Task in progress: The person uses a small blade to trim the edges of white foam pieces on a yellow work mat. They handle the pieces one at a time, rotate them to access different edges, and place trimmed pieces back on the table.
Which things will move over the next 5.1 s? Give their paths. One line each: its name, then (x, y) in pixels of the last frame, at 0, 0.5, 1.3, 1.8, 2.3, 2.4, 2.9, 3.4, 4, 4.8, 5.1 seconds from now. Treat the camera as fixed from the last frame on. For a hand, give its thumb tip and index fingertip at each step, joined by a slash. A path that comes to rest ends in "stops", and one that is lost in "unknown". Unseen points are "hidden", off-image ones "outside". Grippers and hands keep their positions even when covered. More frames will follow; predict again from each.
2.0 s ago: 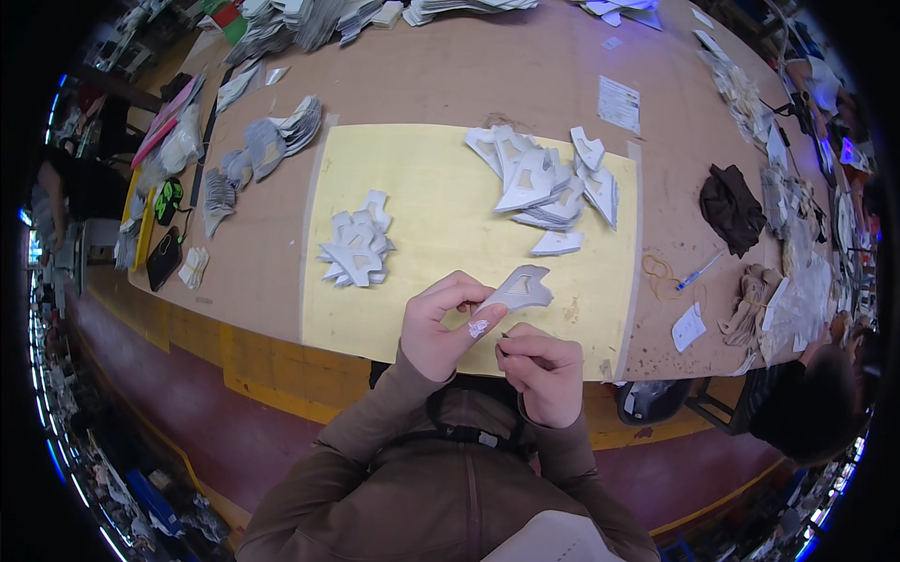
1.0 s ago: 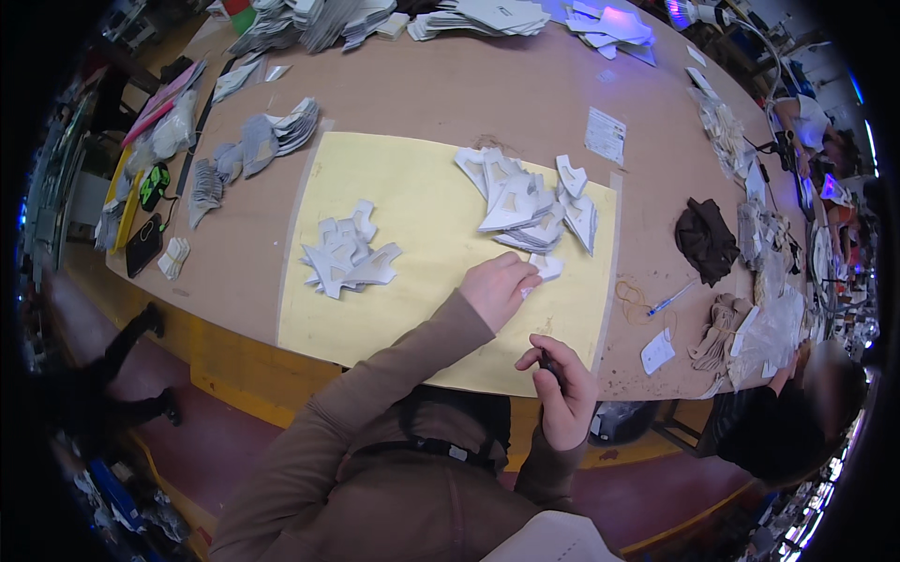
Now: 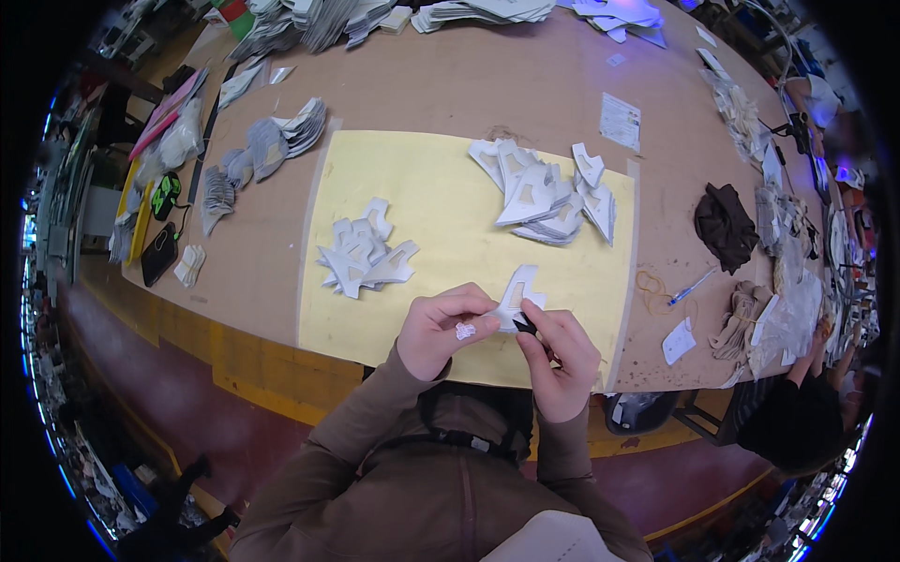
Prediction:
small black thread snips: (527, 326) (539, 324) (514, 325) (525, 314) (522, 327) (500, 331) (491, 349) (514, 364) (551, 326) (576, 321) (572, 307)
white foam piece with cutout: (517, 298) (519, 298) (512, 300) (510, 297) (508, 295) (509, 297) (399, 264) stops
white foam piece with cutout: hidden hidden hidden hidden hidden hidden hidden (516, 233) (514, 313) (528, 325) (527, 323)
left hand: (488, 325)/(500, 314) (493, 327)/(502, 314) (494, 316)/(496, 308) (493, 317)/(496, 309) (491, 311)/(492, 301) (489, 309)/(488, 298) (375, 251)/(364, 221) (499, 248)/(494, 233) (482, 316)/(484, 308) (497, 333)/(497, 324) (499, 342)/(499, 333)
right hand: (519, 337)/(525, 300) (519, 332)/(517, 310) (510, 337)/(510, 312) (514, 327)/(513, 304) (515, 345)/(513, 314) (495, 350)/(485, 320) (496, 358)/(488, 329) (510, 370)/(508, 343) (541, 325)/(545, 298) (551, 313)/(544, 323) (549, 301)/(541, 314)

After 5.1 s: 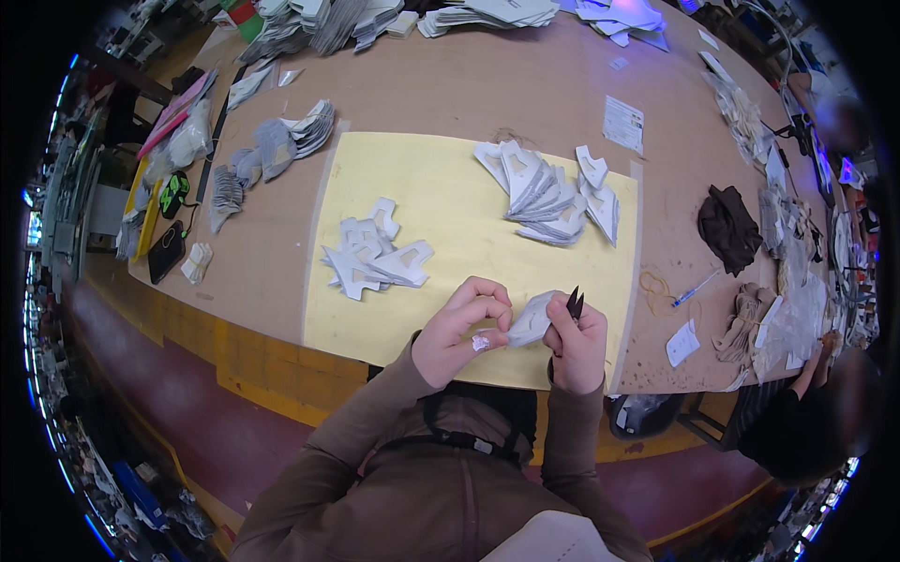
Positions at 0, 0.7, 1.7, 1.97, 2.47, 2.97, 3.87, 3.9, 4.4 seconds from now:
small black thread snips: (575, 306) (565, 340) (518, 326) (519, 322) (516, 328) (498, 328) (524, 331) stops
white foam piece with cutout: (530, 322) (507, 297) (509, 292) (510, 292) (509, 294) (503, 290) (508, 300) stops
white foam piece with cutout: (543, 309) (576, 265) stops
left hand: (502, 341)/(502, 331) (484, 304)/(484, 290) (493, 328)/(496, 299) (491, 326)/(494, 298) (496, 326)/(498, 300) (484, 314)/(483, 289) (486, 331)/(486, 301) stops
right hand: (552, 300)/(545, 314) (547, 338)/(558, 301) (508, 333)/(515, 305) (508, 330)/(511, 303) (521, 331)/(513, 308) (495, 349)/(484, 321) (514, 340)/(520, 309) stops

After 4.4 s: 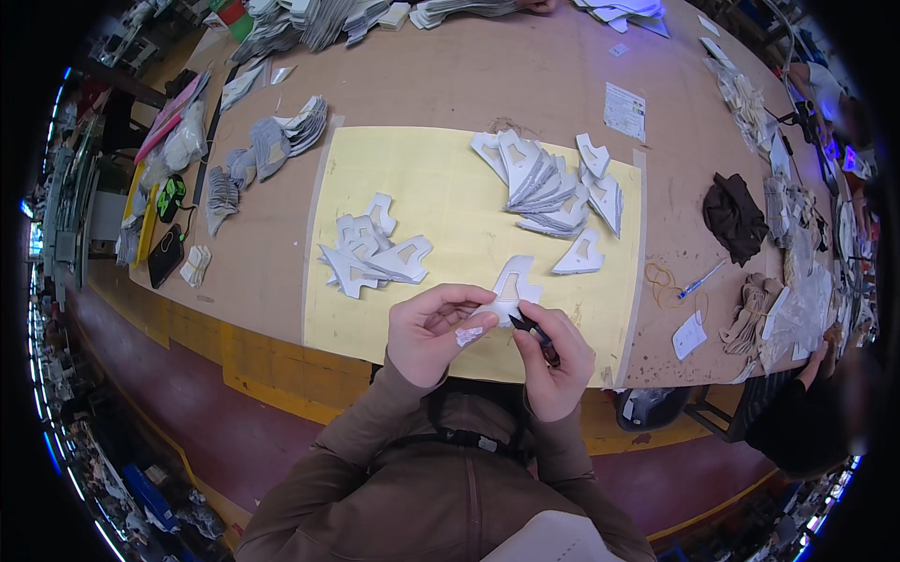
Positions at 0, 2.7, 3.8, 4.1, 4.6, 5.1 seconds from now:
small black thread snips: (532, 330) (584, 277) (557, 363) (553, 364) (544, 360) (582, 364)
white foam piece with cutout: (510, 289) (375, 257) stops
right hand: (515, 333)/(523, 300) (572, 274)/(578, 258) (532, 361)/(555, 332) (531, 360)/(551, 337) (535, 354)/(544, 338) (554, 360)/(582, 335)

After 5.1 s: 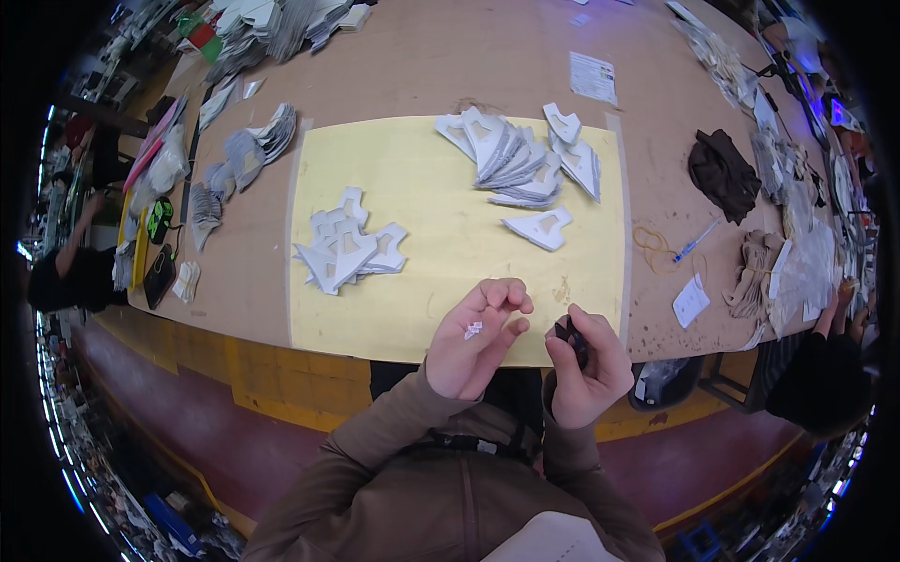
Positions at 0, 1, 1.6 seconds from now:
small black thread snips: (571, 339) (521, 362) (514, 356)
left hand: (489, 312)/(496, 313) (483, 357)/(479, 354) (496, 356)/(494, 352)
right hand: (541, 337)/(567, 307) (501, 359)/(524, 347) (504, 355)/(520, 342)

